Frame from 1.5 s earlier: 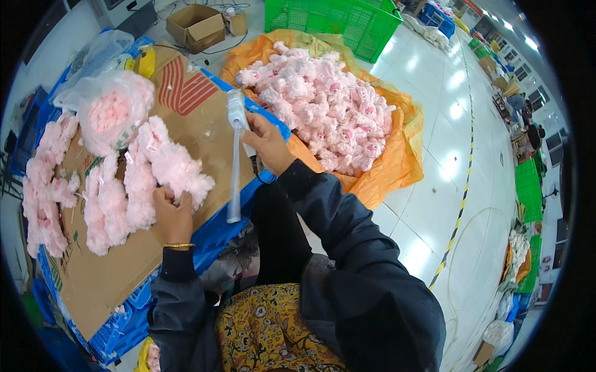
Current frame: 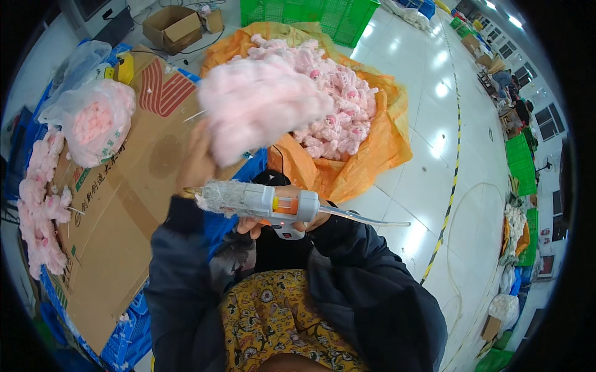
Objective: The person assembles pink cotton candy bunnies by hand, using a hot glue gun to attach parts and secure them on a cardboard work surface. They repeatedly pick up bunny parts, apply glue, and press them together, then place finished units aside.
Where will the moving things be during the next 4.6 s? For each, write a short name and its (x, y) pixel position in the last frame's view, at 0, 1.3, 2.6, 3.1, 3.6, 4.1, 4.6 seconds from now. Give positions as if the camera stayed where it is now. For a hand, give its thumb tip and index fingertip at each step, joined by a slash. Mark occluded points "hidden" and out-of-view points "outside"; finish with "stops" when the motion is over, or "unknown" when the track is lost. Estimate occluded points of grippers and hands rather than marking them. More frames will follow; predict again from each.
hot glue gun: (259, 203) (205, 121) (141, 176) stops
pink plush bunny: hidden hidden (128, 251) (105, 189) (152, 186) (155, 190) (151, 162)
pink plush bunny: hidden hidden (90, 237) (71, 247) (133, 223) stops
pink plush bunny: hidden hidden (77, 266) (77, 266) (77, 266) (96, 223) (100, 256)
left hand: (200, 134)/(207, 122) (67, 253)/(62, 255) (120, 274)/(101, 254) (89, 262)/(81, 250) (114, 227)/(117, 224) (99, 244)/(81, 227) (108, 273)/(91, 266)
right hand: (297, 230)/(243, 206) (228, 127)/(230, 113) (127, 233)/(107, 242) (85, 156)/(82, 150) (128, 158)/(129, 144) (154, 203)/(139, 176) (170, 155)/(150, 154)

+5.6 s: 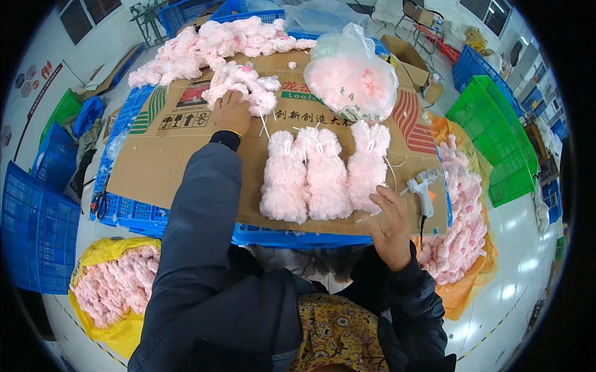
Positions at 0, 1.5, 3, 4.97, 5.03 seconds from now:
hot glue gun: (422, 187) (452, 182) (332, 193) (331, 236) (332, 236)
pink plush bunny: (230, 86) (261, 168) (321, 171) stops
left hand: (246, 113)/(246, 102) (253, 185)/(241, 162) (304, 194)/(308, 184) stops
right hand: (367, 219)/(373, 198) (439, 195)/(436, 179) (323, 201)/(337, 189) (346, 241)/(345, 232) (346, 241)/(344, 232)

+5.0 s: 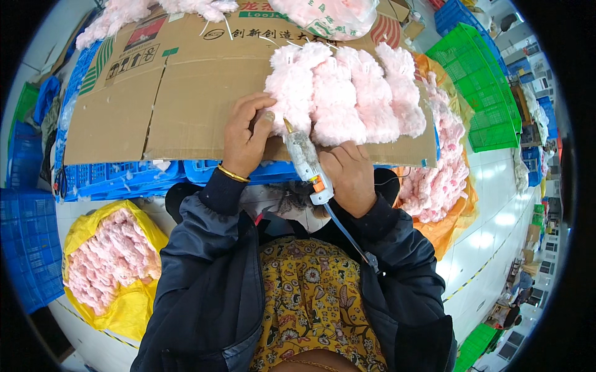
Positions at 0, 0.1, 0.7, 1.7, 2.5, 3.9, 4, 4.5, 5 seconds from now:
hot glue gun: (307, 164) (308, 164) (361, 177) (353, 174) (353, 174) (383, 169) (383, 169) (383, 171) (387, 180)
left hand: (268, 116)/(271, 104) (268, 116)/(271, 104) (303, 152)/(305, 139) (313, 144)/(325, 121) (315, 144)/(326, 122) (306, 144)/(311, 124) (306, 144)/(311, 125) (307, 143)/(313, 124) (302, 144)/(303, 124)
right hand: (325, 171)/(323, 160) (326, 171)/(323, 160) (363, 184)/(368, 167) (361, 180)/(363, 163) (362, 178)/(364, 166) (385, 174)/(391, 160) (385, 175)/(391, 160) (386, 176)/(392, 165) (391, 185)/(396, 170)

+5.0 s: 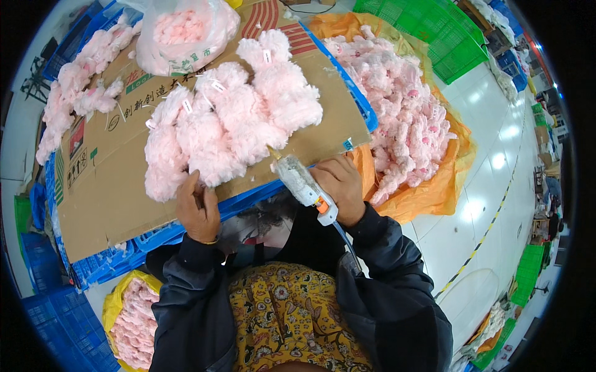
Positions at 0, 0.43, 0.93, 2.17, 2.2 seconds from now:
hot glue gun: (304, 187) (325, 159) (322, 156) (343, 100) (341, 99)
right hand: (312, 189)/(310, 171) (330, 165)/(333, 148) (329, 162)/(333, 146) (345, 119)/(356, 89) (346, 121)/(357, 89)

